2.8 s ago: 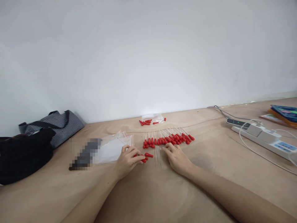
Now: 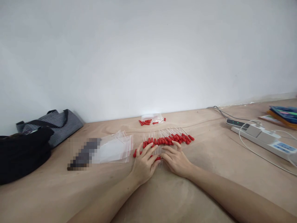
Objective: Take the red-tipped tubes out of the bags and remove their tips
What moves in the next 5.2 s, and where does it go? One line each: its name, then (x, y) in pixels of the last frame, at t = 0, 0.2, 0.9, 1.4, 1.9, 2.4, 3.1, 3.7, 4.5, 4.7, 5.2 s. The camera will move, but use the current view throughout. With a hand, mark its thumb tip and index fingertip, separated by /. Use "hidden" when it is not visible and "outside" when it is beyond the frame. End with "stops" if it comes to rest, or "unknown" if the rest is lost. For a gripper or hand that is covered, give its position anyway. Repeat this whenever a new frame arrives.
red rubber tip: (158, 159) (158, 159) (146, 152) (139, 148) hidden hidden hidden hidden hidden hidden hidden
clear glass tube: (163, 157) (164, 158) (163, 146) (162, 151) (160, 157) hidden hidden hidden hidden hidden hidden
red rubber tip: hidden hidden hidden hidden (145, 144) (145, 142) (157, 158) (158, 161) (145, 152) (138, 152) (140, 157)
clear glass tube: hidden hidden hidden hidden hidden (144, 135) (164, 157) (163, 160) (163, 147) (166, 148) (162, 157)
left hand: (160, 160)/(161, 157) (160, 160)/(159, 160) (145, 152)/(148, 151) (139, 148)/(140, 149) (143, 146)/(142, 146) (149, 140)/(150, 141) (154, 159)/(156, 160) (157, 161)/(157, 162) (143, 153)/(146, 150) (137, 153)/(140, 150) (141, 161)/(143, 160)
right hand: (165, 157)/(161, 158) (165, 158)/(161, 159) (173, 152)/(165, 147) (168, 154)/(164, 157) (162, 158)/(159, 157) (167, 153)/(165, 152) (164, 157)/(159, 154) (166, 158)/(161, 160) (173, 153)/(164, 146) (173, 153)/(167, 152) (163, 165)/(162, 160)

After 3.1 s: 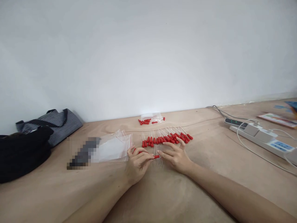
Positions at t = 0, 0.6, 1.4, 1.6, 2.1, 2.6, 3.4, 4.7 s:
red rubber tip: (155, 157) (156, 160) (143, 151) (136, 151) (139, 156) hidden hidden hidden
clear glass tube: (162, 155) (162, 159) (162, 146) (165, 147) (161, 156) hidden hidden hidden
red rubber tip: hidden hidden hidden hidden (144, 144) (144, 144) (151, 159) (156, 161)
clear glass tube: hidden hidden hidden hidden hidden (143, 136) (160, 156) (162, 161)
left hand: (152, 158)/(155, 159) (155, 160)/(156, 160) (141, 152)/(144, 149) (136, 152)/(139, 149) (139, 159)/(142, 158) (149, 142)/(146, 144) (148, 159)/(147, 161) (153, 161)/(156, 161)
right hand: (162, 156)/(157, 153) (164, 157)/(160, 158) (171, 152)/(162, 145) (171, 151)/(165, 151) (161, 164)/(160, 159) (166, 154)/(165, 156) (165, 155)/(160, 146) (165, 160)/(155, 159)

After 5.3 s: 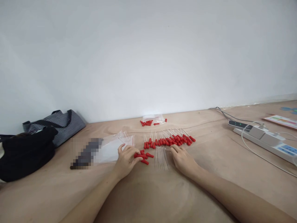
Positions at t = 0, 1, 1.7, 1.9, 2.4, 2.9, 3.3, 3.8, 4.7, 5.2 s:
clear glass tube: (168, 149) (169, 158) hidden hidden hidden hidden hidden hidden hidden hidden
red rubber tip: hidden (157, 143) (158, 142) (152, 146) (158, 160) (158, 162) (157, 163) (146, 153) (140, 149) hidden
clear glass tube: hidden hidden (158, 134) (159, 141) (165, 157) (164, 162) (163, 163) (168, 151) (166, 158) hidden
left hand: (141, 157)/(140, 156) (149, 151)/(149, 151) (162, 141)/(163, 140) (151, 146)/(153, 144) (155, 161)/(159, 160) (158, 162)/(158, 162) (158, 162)/(157, 164) (145, 153)/(147, 152) (139, 147)/(140, 147) (146, 146)/(143, 149)
right hand: (176, 155)/(168, 153) (175, 155)/(172, 157) (170, 156)/(168, 159) (171, 155)/(168, 156) (166, 156)/(163, 157) (165, 161)/(161, 162) (165, 162)/(157, 160) (171, 152)/(168, 151) (167, 157)/(164, 158) (167, 156)/(166, 157)

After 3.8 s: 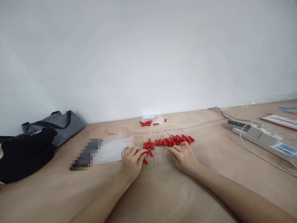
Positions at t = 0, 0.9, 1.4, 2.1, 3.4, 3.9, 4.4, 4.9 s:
red rubber tip: (146, 153) (140, 149) hidden hidden hidden hidden hidden hidden
clear glass tube: (167, 151) (166, 158) hidden hidden hidden hidden hidden hidden
red rubber tip: hidden (145, 145) (143, 146) (154, 159) (139, 151) (137, 150) hidden hidden
clear glass tube: hidden hidden (143, 138) (162, 156) (169, 150) (167, 159) hidden hidden
left hand: (144, 153)/(147, 152) (139, 147)/(139, 147) (146, 146)/(143, 149) (151, 161)/(153, 161) (143, 151)/(141, 150) (143, 146)/(139, 151) (150, 145)/(145, 147) (141, 143)/(140, 147)
right hand: (170, 152)/(168, 151) (167, 157)/(163, 158) (167, 155)/(165, 157) (165, 156)/(160, 148) (175, 153)/(169, 152) (167, 156)/(166, 159) (168, 153)/(166, 154) (169, 153)/(166, 152)

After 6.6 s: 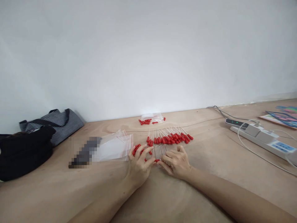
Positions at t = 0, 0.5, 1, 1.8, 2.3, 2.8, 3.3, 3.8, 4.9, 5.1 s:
red rubber tip: (156, 161) (141, 149) (134, 149) (134, 157) hidden hidden hidden hidden hidden hidden
clear glass tube: (162, 161) (167, 146) (168, 155) (167, 157) hidden hidden hidden hidden hidden hidden
red rubber tip: hidden hidden hidden hidden (146, 140) (143, 140) (141, 132) (155, 161) (155, 161) (140, 151)
clear glass tube: hidden hidden hidden hidden (148, 134) (146, 134) (146, 124) (161, 161) (161, 161) (164, 144)
left hand: (154, 160)/(156, 161) (140, 150)/(142, 148) (138, 149)/(132, 150) (139, 161)/(135, 159) (138, 163)/(133, 156) (144, 138)/(142, 141) (143, 131)/(142, 136) (157, 161)/(155, 161) (154, 159)/(154, 160) (146, 153)/(147, 154)
right hand: (160, 161)/(165, 163) (174, 150)/(167, 145) (170, 154)/(167, 158) (167, 153)/(162, 153) (168, 153)/(167, 155) (168, 153)/(167, 156) (169, 152)/(167, 155) (162, 160)/(159, 160) (167, 158)/(157, 159) (173, 152)/(164, 143)

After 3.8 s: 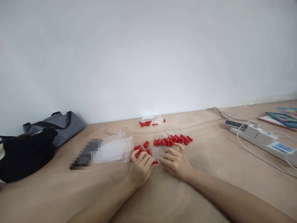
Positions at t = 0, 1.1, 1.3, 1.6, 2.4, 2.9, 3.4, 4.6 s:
red rubber tip: (155, 162) (154, 162) (140, 153) (132, 155) (136, 159) hidden hidden hidden
clear glass tube: (161, 162) (160, 162) (164, 146) (169, 149) (166, 158) hidden hidden hidden
red rubber tip: hidden hidden hidden hidden (137, 146) (139, 144) (143, 143) (156, 163)
clear glass tube: hidden hidden hidden hidden hidden hidden (150, 138) (162, 163)
left hand: (156, 162)/(154, 162) (154, 161)/(154, 162) (146, 155)/(147, 155) (133, 157)/(134, 157) (137, 161)/(136, 158) (147, 142)/(143, 144) (147, 150)/(146, 152) (156, 162)/(155, 162)
right hand: (162, 162)/(158, 162) (167, 160)/(157, 160) (173, 153)/(164, 145) (176, 153)/(171, 155) (166, 154)/(165, 154) (168, 153)/(167, 150) (167, 154)/(163, 147) (165, 162)/(161, 164)

